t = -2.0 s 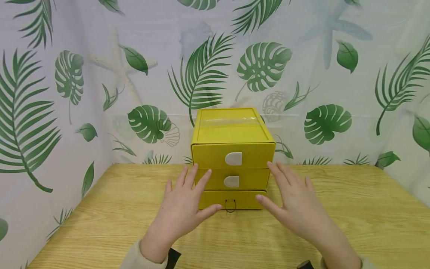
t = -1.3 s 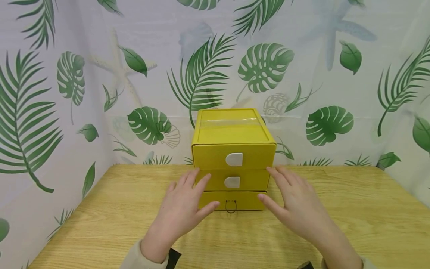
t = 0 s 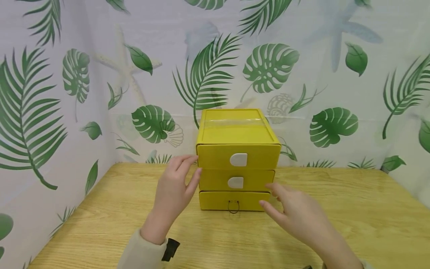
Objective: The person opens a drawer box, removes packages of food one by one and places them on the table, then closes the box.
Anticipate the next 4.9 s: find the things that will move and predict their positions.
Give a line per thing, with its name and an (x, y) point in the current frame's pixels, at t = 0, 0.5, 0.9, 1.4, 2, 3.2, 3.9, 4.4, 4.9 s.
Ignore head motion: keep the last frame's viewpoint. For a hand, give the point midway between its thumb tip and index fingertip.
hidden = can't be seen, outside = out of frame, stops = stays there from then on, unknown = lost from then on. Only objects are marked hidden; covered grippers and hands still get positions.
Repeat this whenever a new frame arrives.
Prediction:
left hand: (208, 162) (197, 149) (197, 141) (204, 143) stops
right hand: (265, 190) (263, 190) (261, 189) (257, 182) (244, 165) (236, 162) (236, 161) stops

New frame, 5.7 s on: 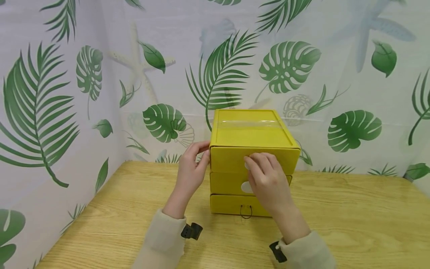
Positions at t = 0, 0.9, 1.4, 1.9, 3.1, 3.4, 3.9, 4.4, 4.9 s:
yellow drawer with white tab handle: (255, 160) (255, 163) (256, 167) stops

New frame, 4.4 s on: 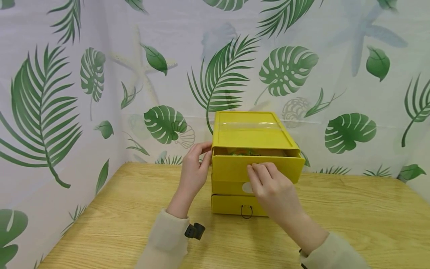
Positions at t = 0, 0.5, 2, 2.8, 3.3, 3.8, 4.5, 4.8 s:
yellow drawer with white tab handle: (257, 169) (257, 169) (261, 180) (261, 183) (263, 186) (263, 189) (266, 196) (267, 198)
right hand: (256, 165) (255, 166) (258, 177) (258, 180) (260, 184) (259, 188) (261, 195) (263, 197)

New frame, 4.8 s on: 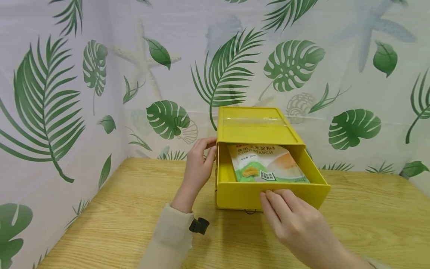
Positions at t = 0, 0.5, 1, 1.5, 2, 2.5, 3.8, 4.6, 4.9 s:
yellow drawer with white tab handle: (272, 194) (274, 200) (276, 208) (277, 211) (278, 217) stops
green and white corn starch bag: (267, 165) (267, 165) (267, 165) (267, 165) (267, 165) (267, 165) (267, 165) (267, 179) (261, 179)
right hand: (269, 193) (270, 202) (272, 208) (273, 210) (271, 221) (270, 222) (292, 169) (287, 179) (280, 179)

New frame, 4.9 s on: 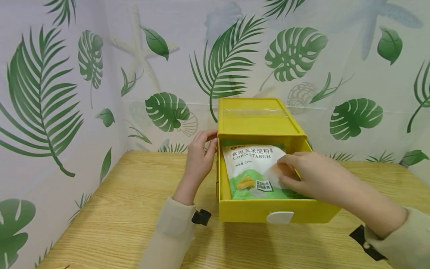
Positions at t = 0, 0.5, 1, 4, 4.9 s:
green and white corn starch bag: (263, 173) (262, 173) (262, 172) (396, 212) (362, 230)
right hand: (281, 172) (275, 172) (277, 166) (401, 186) (360, 212)

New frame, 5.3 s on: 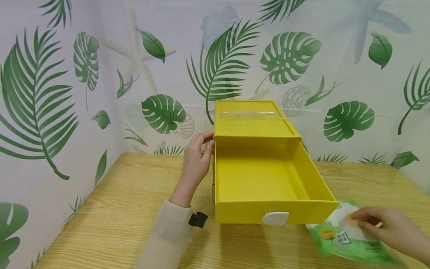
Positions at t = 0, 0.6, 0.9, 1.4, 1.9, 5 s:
green and white corn starch bag: (349, 230) (343, 235) (339, 234) (335, 233) (332, 229) hidden
right hand: (348, 215) (347, 220) (334, 227) (322, 239) (317, 232) unknown

